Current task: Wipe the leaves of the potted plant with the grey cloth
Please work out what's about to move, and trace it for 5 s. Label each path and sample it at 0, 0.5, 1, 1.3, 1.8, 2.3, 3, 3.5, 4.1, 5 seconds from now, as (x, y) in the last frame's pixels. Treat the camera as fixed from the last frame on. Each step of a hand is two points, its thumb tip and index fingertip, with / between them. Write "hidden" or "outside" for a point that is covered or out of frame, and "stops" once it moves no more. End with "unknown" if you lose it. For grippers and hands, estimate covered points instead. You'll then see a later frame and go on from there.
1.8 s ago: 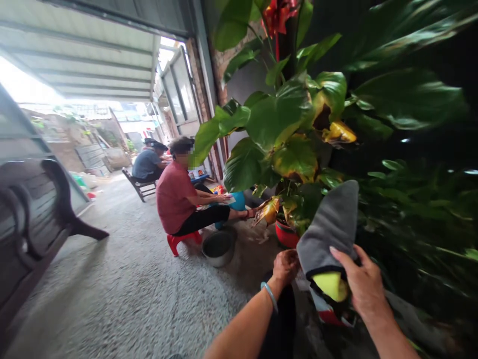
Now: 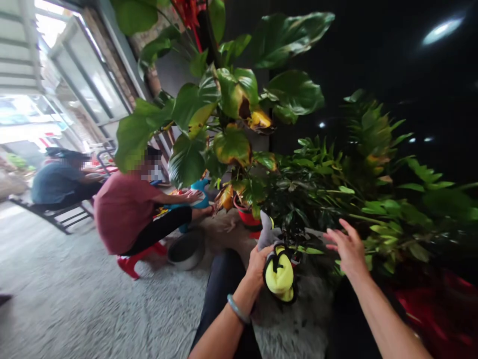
grey and yellow cloth: (275, 259) (279, 283) (283, 197) (302, 235) (308, 224) (305, 231) (286, 193) (269, 188) (262, 190) (252, 195)
left hand: (280, 250)/(274, 248) (283, 265)/(278, 265) (290, 195)/(283, 189) (305, 234)/(305, 223) (311, 222)/(310, 210) (305, 229)/(306, 215) (290, 199)/(287, 188) (272, 192)/(267, 182) (267, 200)/(263, 189) (252, 191)/(246, 180)
right hand: (327, 230)/(336, 222) (328, 231)/(329, 230) (326, 232)/(322, 233) (334, 232)/(326, 237) (343, 232)/(330, 235) (343, 232)/(329, 234) (341, 231)/(327, 234) (341, 231)/(327, 234) (336, 232)/(325, 235) (332, 233)/(324, 235)

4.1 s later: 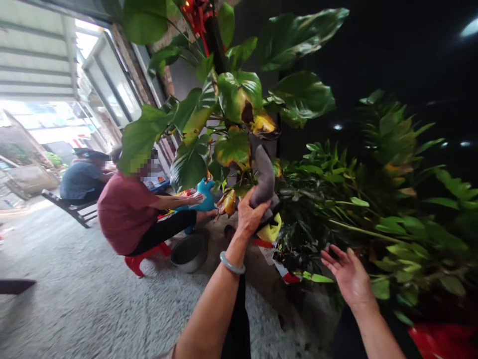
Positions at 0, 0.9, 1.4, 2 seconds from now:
grey and yellow cloth: (264, 195) (254, 200) (258, 207) (268, 202)
left hand: (269, 207)/(265, 194) (254, 196)/(249, 184) (259, 204)/(255, 193) (269, 205)/(263, 191)

